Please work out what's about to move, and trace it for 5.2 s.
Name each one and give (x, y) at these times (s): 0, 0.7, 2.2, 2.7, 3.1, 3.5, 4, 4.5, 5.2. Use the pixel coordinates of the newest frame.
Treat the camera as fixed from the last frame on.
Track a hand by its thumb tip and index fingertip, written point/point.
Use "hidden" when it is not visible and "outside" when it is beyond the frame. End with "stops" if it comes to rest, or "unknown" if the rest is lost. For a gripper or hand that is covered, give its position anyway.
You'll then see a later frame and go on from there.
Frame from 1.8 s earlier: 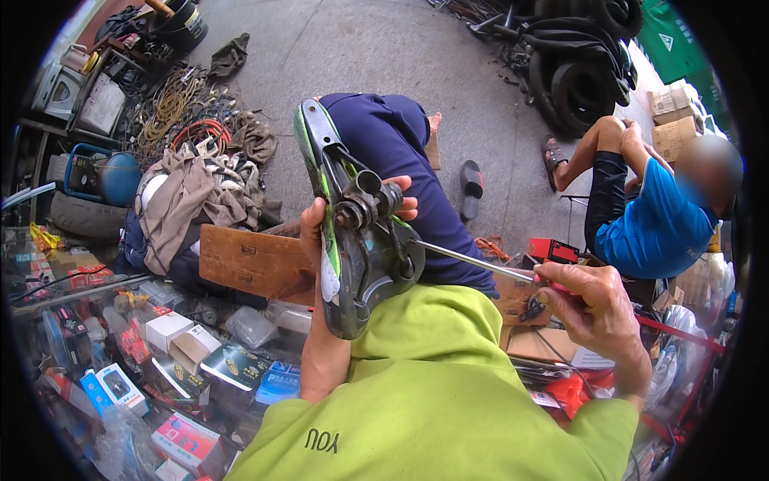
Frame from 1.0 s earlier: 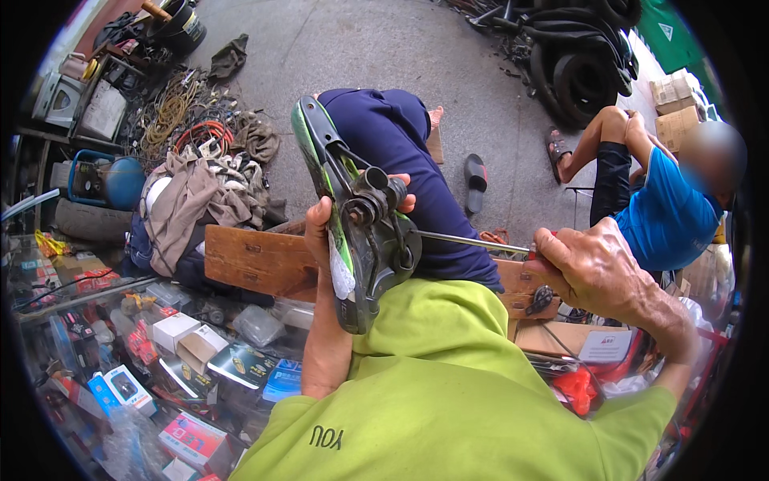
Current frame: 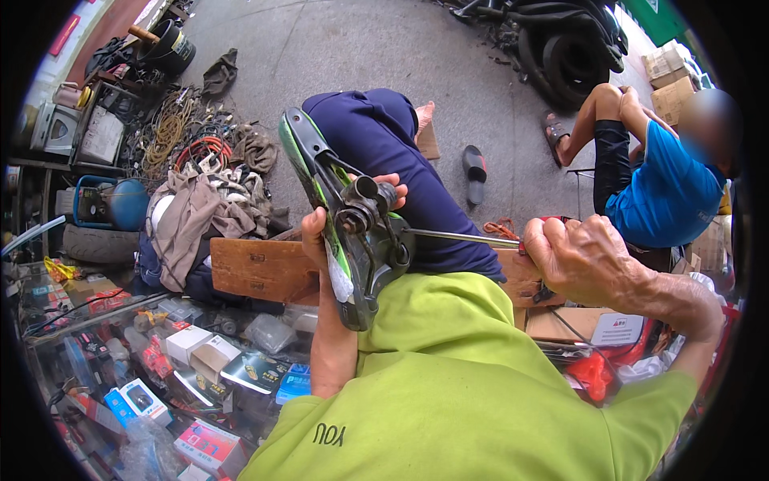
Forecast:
black and green bicycle saddle: (352, 226) (351, 229) (396, 246) stops
red-handled screwdriver: (497, 242) (499, 244) (536, 257) (531, 266) (540, 254) (550, 253) (549, 264) (544, 256) (542, 265)
left hand: (308, 208)/(369, 176) (306, 211)/(368, 179) (320, 213)/(372, 189) (314, 219)/(370, 194) (317, 216)/(373, 192) (315, 219)/(369, 193) (322, 213)/(376, 191) stops
right hand: (525, 259)/(549, 239) (522, 269)/(542, 242) (618, 351)/(602, 324) (626, 380)/(599, 340) (684, 311)/(613, 331) (652, 278)/(620, 221) (581, 303)/(605, 266) (595, 286)/(599, 260) (578, 278)/(598, 259)

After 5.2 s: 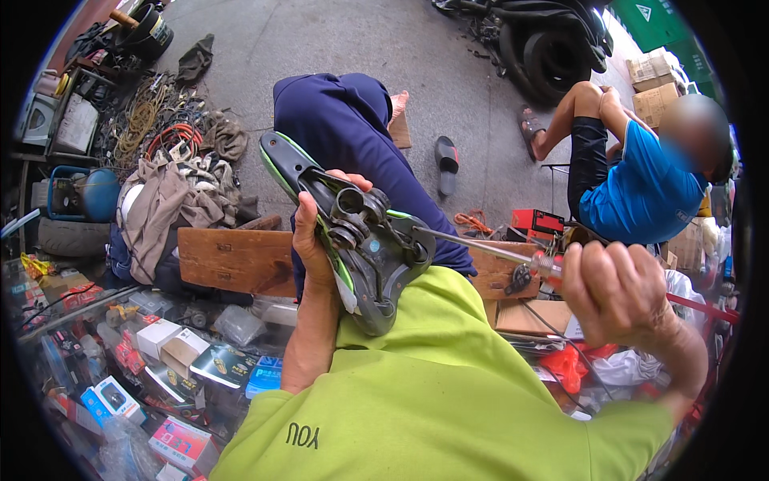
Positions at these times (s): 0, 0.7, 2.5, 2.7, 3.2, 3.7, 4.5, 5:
black and green bicycle saddle: (356, 234) (356, 235) (351, 239) (350, 238) (349, 241) (350, 240) (361, 230) (415, 179)
red-handled screwdriver: (514, 257) (514, 257) (504, 275) (504, 276) (516, 274) (490, 265) (510, 230) (550, 145)
left hand: (286, 195)/(343, 175) (292, 192)/(346, 172) (276, 200)/(333, 173) (276, 203)/(330, 175) (278, 199)/(334, 173) (278, 202)/(333, 177) (287, 175)/(346, 158) (405, 115)/(435, 118)
right hand: (553, 272)/(574, 253) (559, 268)/(564, 250) (546, 298)/(552, 269) (551, 301)/(550, 271) (544, 322)/(571, 277) (514, 301)/(535, 255) (537, 268)/(554, 205) (667, 109)/(617, 108)

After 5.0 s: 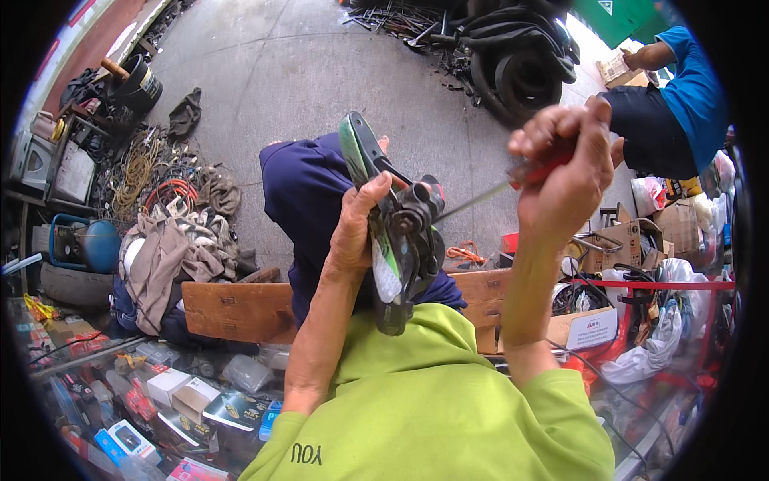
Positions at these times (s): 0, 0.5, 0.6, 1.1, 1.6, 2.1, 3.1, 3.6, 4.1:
black and green bicycle saddle: (394, 228) (388, 245) (390, 245) (396, 241) (401, 238) (400, 238) (398, 241) (398, 244) (392, 247)
red-handled screwdriver: (505, 183) (513, 245) (514, 249) (533, 223) (535, 233) (533, 231) (530, 239) (507, 271) (555, 272)
left hand: (378, 172)/(407, 169) (364, 198)/(405, 202) (368, 195)/(406, 198) (377, 181)/(398, 161) (384, 180)/(405, 164) (384, 178)/(411, 183) (384, 183)/(415, 198) (387, 195)/(396, 167) (366, 194)/(411, 205)
right hand: (614, 120)/(565, 133) (635, 220)/(598, 252) (632, 220)/(596, 257) (581, 183)/(585, 187) (597, 200)/(596, 210) (587, 198)/(588, 210) (624, 219)/(597, 221) (621, 281)/(588, 297) (638, 267)/(617, 270)

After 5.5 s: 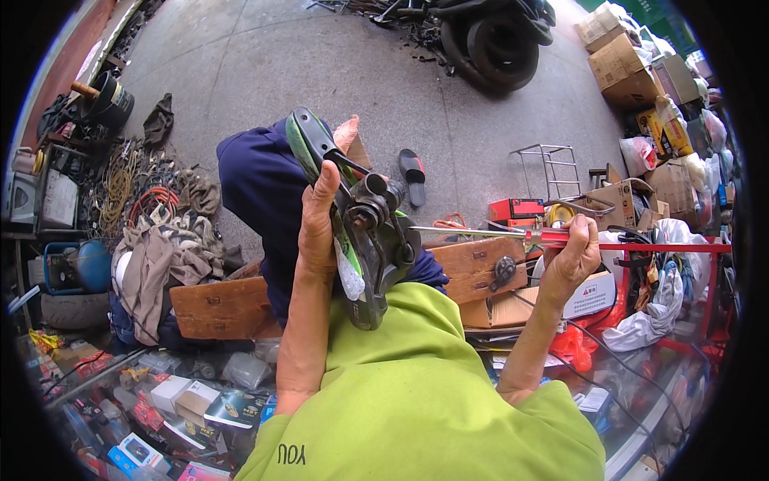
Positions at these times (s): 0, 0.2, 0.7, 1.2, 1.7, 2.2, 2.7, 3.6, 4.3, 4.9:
black and green bicycle saddle: (359, 225) (359, 225) (358, 226) (352, 229) (352, 229) (290, 226) (274, 237) (276, 251) (277, 252) (290, 250)
red-handled screwdriver: (511, 234) (511, 232) (516, 245) (496, 267) (497, 258) (544, 217) (480, 242) (465, 257) (469, 262) (472, 262)
left hand: (322, 160)/(353, 133) (323, 162)/(351, 138) (324, 164)/(354, 140) (329, 176)/(368, 174) (325, 185)/(355, 181) (186, 215)/(225, 185) (179, 223)/(221, 188) (181, 232)/(219, 200) (187, 235)/(225, 200) (212, 228)/(253, 197)
right hand: (584, 216)/(569, 227) (578, 215)/(564, 228) (561, 245)/(567, 237) (539, 281)/(535, 257) (516, 280)/(526, 260) (550, 254)/(569, 227) (515, 269)/(518, 241) (498, 279)/(500, 256) (501, 281)/(498, 256) (496, 286)/(493, 255)

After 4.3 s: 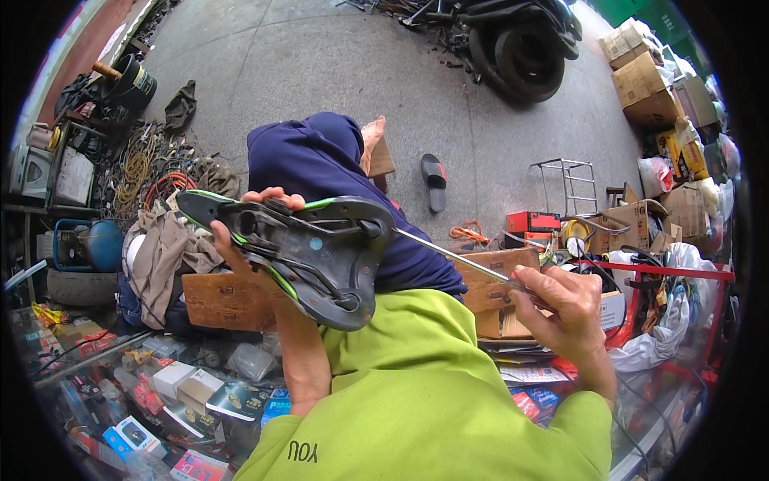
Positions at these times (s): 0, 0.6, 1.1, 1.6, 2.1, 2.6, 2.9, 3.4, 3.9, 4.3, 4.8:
black and green bicycle saddle: (303, 249) (317, 248) (320, 246) (302, 229) (303, 233) (305, 234) (303, 234) (302, 236) (299, 239) (305, 237) (304, 235)
red-handled screwdriver: (493, 273) (496, 273) (494, 263) (495, 179) (476, 174) (498, 194) (501, 195) (499, 203) (489, 213) (498, 206) (499, 201)
left hand: (210, 225)/(253, 192) (238, 219)/(282, 191) (238, 216)/(287, 188) (207, 203)/(262, 176) (210, 211)/(262, 182) (213, 209)/(267, 179) (212, 211)/(264, 180) (217, 208)/(262, 179) (218, 211)/(254, 181) (221, 211)/(257, 182) (218, 212)/(262, 180)
right hand: (521, 293)/(521, 269) (518, 298)/(516, 268) (521, 283)/(520, 255) (561, 109)/(544, 109) (622, 94)/(568, 157) (537, 171)/(560, 174) (548, 200)/(557, 182) (541, 222)/(553, 193) (531, 240)/(552, 222) (541, 232)/(551, 195) (540, 227)/(564, 203)

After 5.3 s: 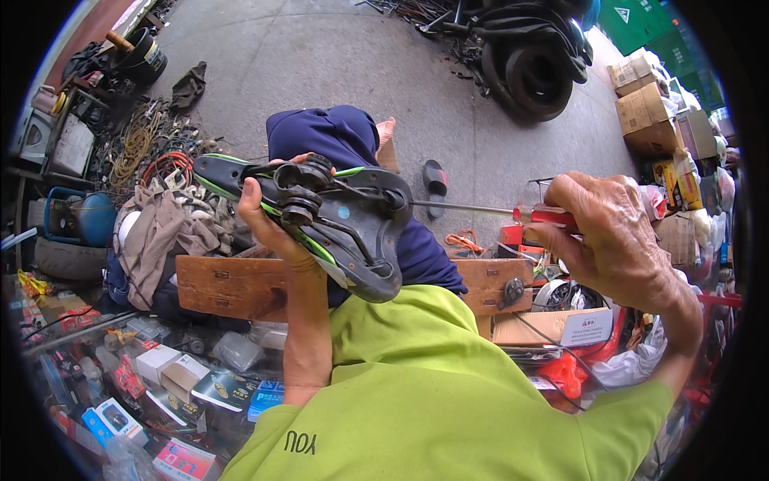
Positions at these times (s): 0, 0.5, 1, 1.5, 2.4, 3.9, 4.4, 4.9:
red-handled screwdriver: (514, 212) (506, 230) (509, 222) (499, 244) (510, 232) (517, 215) (515, 220) (514, 220)
right hand: (535, 235)/(561, 217) (527, 248)/(546, 228) (528, 234)/(555, 233) (533, 265)/(532, 244) (555, 242)/(549, 220) (552, 233)/(558, 201) (551, 244)/(568, 224) (554, 244)/(575, 230)

